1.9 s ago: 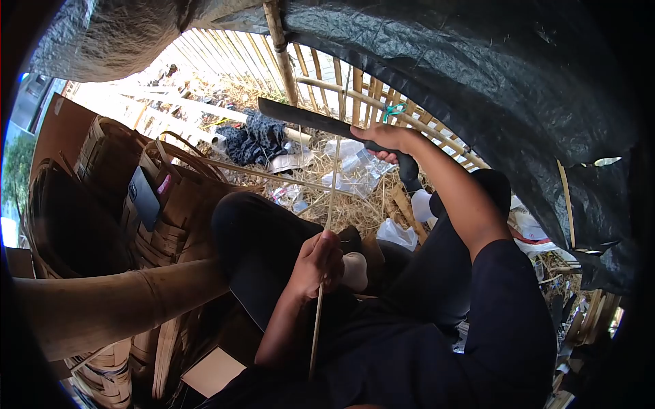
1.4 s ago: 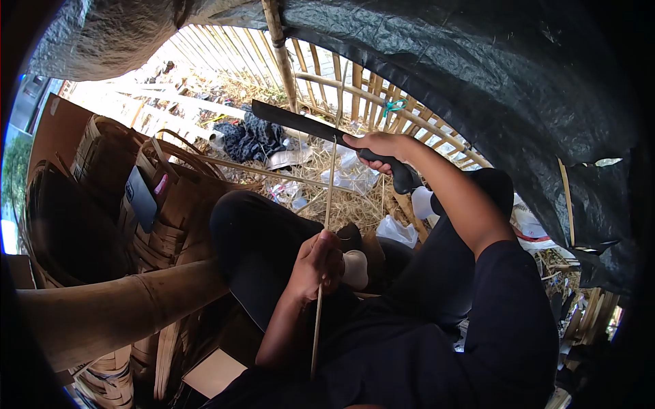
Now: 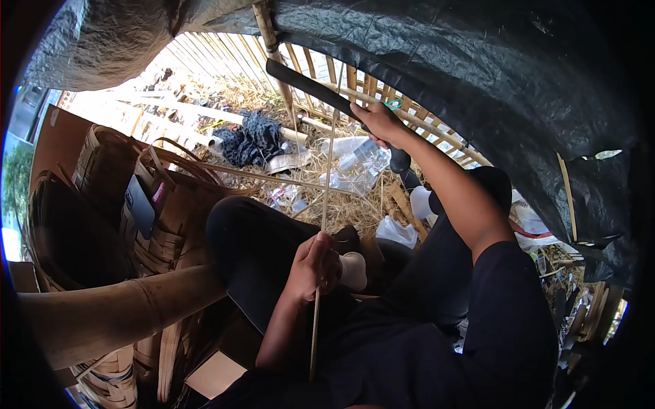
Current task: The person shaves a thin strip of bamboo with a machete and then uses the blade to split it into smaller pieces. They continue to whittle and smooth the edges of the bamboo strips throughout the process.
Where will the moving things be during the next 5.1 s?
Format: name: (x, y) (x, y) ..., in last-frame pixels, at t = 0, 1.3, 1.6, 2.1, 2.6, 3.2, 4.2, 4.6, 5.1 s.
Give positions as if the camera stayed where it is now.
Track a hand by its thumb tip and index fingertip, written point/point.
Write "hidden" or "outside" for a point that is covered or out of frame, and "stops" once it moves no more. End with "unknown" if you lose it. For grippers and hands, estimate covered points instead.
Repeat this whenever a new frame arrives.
black machete: (338, 102) (295, 183) (333, 108) (318, 122) (327, 108) (323, 121) (330, 143) (349, 135) (351, 134)
thin bamboo strip: (324, 215) (319, 225) (319, 225) (322, 222) (322, 222) (314, 226) (306, 231) (313, 213) (321, 200)
left hand: (320, 229)/(330, 242) (315, 223)/(326, 243) (316, 226)/(326, 244) (322, 229)/(334, 242) (321, 225)/(332, 239) (312, 222)/(324, 235) (298, 235)/(304, 256) (323, 207)/(334, 221) (328, 191)/(338, 194)
right hand: (350, 105)/(368, 128) (313, 173)/(341, 178) (329, 143)/(348, 140) (326, 150)/(338, 151) (330, 138)/(341, 143) (327, 149)/(341, 151) (317, 153)/(332, 166) (331, 146)/(336, 152) (340, 145)/(346, 152)

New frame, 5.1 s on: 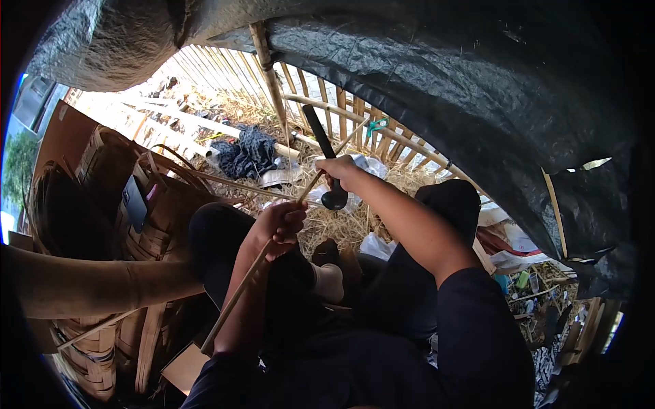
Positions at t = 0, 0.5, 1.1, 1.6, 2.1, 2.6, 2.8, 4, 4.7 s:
black machete: (327, 150) (320, 148) (326, 149) (335, 149) (321, 161) (327, 159) (328, 157) (326, 163) (331, 168)
thin bamboo strip: (294, 210) (291, 209) (293, 205) (288, 204) (300, 204) (302, 209) (307, 204) (312, 207) (316, 212)
left hand: (296, 201)/(304, 204) (293, 196)/(301, 199) (294, 201)/(298, 202) (285, 204)/(289, 206) (300, 199)/(309, 204) (299, 203)/(306, 208) (306, 196)/(313, 204) (309, 199)/(318, 209) (314, 202)/(323, 214)
right hand: (316, 160)/(322, 167) (309, 159)/(317, 167) (334, 151)/(355, 163) (341, 150)/(361, 160) (332, 162)/(354, 171) (335, 158)/(356, 167) (335, 157)/(355, 168) (328, 170)/(361, 174) (341, 158)/(356, 173)

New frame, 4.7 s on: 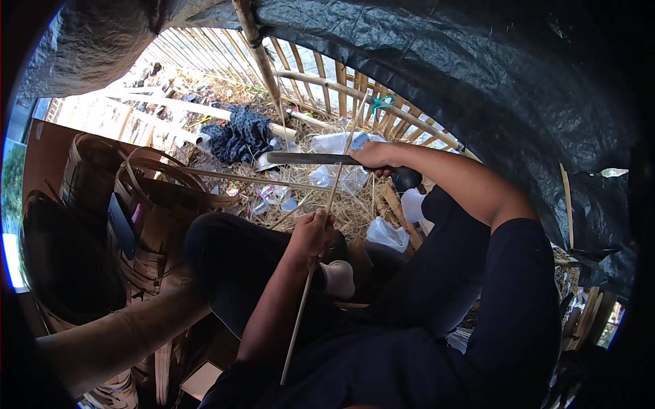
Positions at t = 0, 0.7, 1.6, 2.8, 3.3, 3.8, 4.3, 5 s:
black machete: (339, 160) (340, 148) (342, 147) (337, 151) (332, 156) (354, 142) (349, 146) (341, 154)
left hand: (323, 205)/(334, 220) (316, 205)/(325, 215) (320, 201)/(330, 211) (320, 202)/(328, 208) (322, 204)/(330, 211) (320, 200)/(331, 210) stops
right hand: (349, 147)/(368, 165) (353, 141)/(373, 159) (352, 136)/(368, 145) (351, 138)/(366, 155) (352, 140)/(367, 152) (367, 130)/(384, 149) (358, 139)/(376, 156) (351, 142)/(370, 162)

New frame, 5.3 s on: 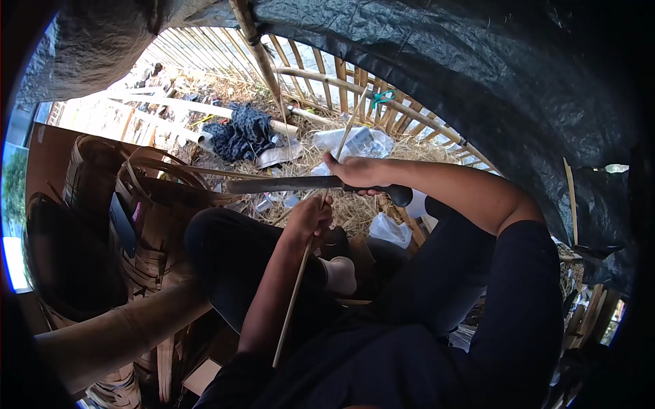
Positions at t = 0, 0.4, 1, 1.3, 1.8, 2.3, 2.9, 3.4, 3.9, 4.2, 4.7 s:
black machete: (319, 182) (322, 155) (335, 113) (337, 102) (328, 104) (349, 126) (344, 126) (339, 129) (301, 164) (323, 143) (328, 143)
thin bamboo strip: (321, 207) (319, 203) (313, 193) stops
left hand: (320, 192)/(329, 199) (320, 192)/(334, 196) (304, 206)/(312, 211) (308, 202)/(313, 208) (304, 201)/(314, 207) (303, 208)/(308, 211) (303, 201)/(308, 209) (295, 205)/(301, 213) (305, 201)/(310, 210) (297, 203)/(302, 211) (299, 203)/(305, 211)
right hand: (323, 159)/(355, 185) (324, 179)/(333, 184) (342, 137)/(350, 144) (349, 143)/(357, 135) (357, 139)/(350, 120) (356, 131)/(380, 141) (355, 132)/(378, 147) (354, 134)/(378, 144) (325, 165)/(357, 173) (336, 146)/(365, 160) (345, 143)/(371, 158)

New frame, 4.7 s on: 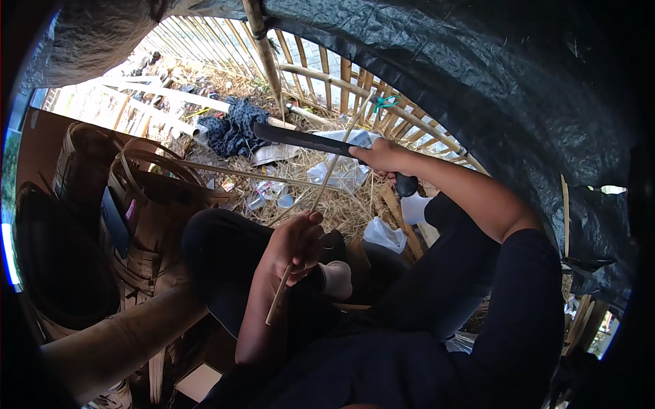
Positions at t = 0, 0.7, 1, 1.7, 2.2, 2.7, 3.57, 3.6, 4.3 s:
black machete: (336, 147) (332, 151) (328, 156) (334, 152) (325, 167) (336, 159) (345, 163) (347, 160) (349, 169)
right hand: (353, 149)/(378, 166) (346, 154)/(375, 168) (346, 156)/(377, 170) (347, 157)/(378, 173) (343, 169)/(375, 185) (347, 163)/(381, 181) (357, 173)/(390, 189) (358, 172)/(391, 188) (367, 174)/(397, 192)

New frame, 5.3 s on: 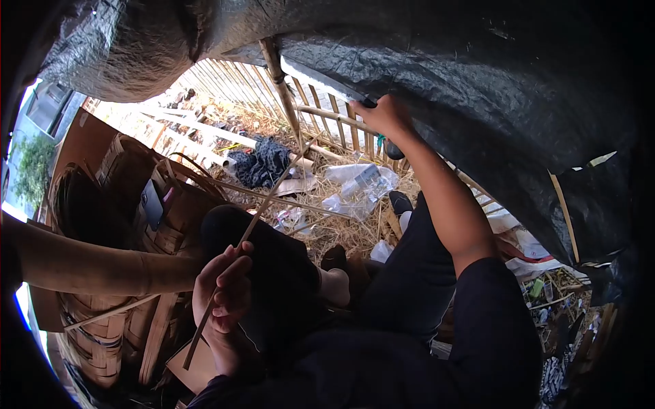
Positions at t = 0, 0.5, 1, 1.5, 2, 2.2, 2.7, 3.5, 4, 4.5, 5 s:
black machete: (350, 94) (308, 128) (283, 137) (299, 135) (320, 108) (330, 95) (323, 100) (322, 98) (345, 120) (352, 121) (280, 162)
thin bamboo strip: (256, 219) (274, 210) (274, 163) (288, 177) (280, 155) (267, 167) stops
left hand: (226, 246)/(243, 245) (284, 221)/(290, 229) (316, 212)/(312, 218) (312, 204)/(311, 210) (276, 142)/(267, 147) (293, 143)/(299, 136) (343, 281)/(372, 283) (261, 131)/(263, 139) (268, 192)/(264, 184) (258, 195)/(255, 189) (274, 199)/(269, 192)
right hand: (352, 104)/(378, 114) (303, 150)/(324, 161) (292, 189)/(306, 177) (323, 168)/(339, 155) (332, 138)/(353, 135) (342, 124)/(357, 115) (329, 130)/(345, 120) (329, 126)/(348, 122) (367, 137)/(378, 125) (370, 138)/(382, 126) (275, 209)/(299, 205)

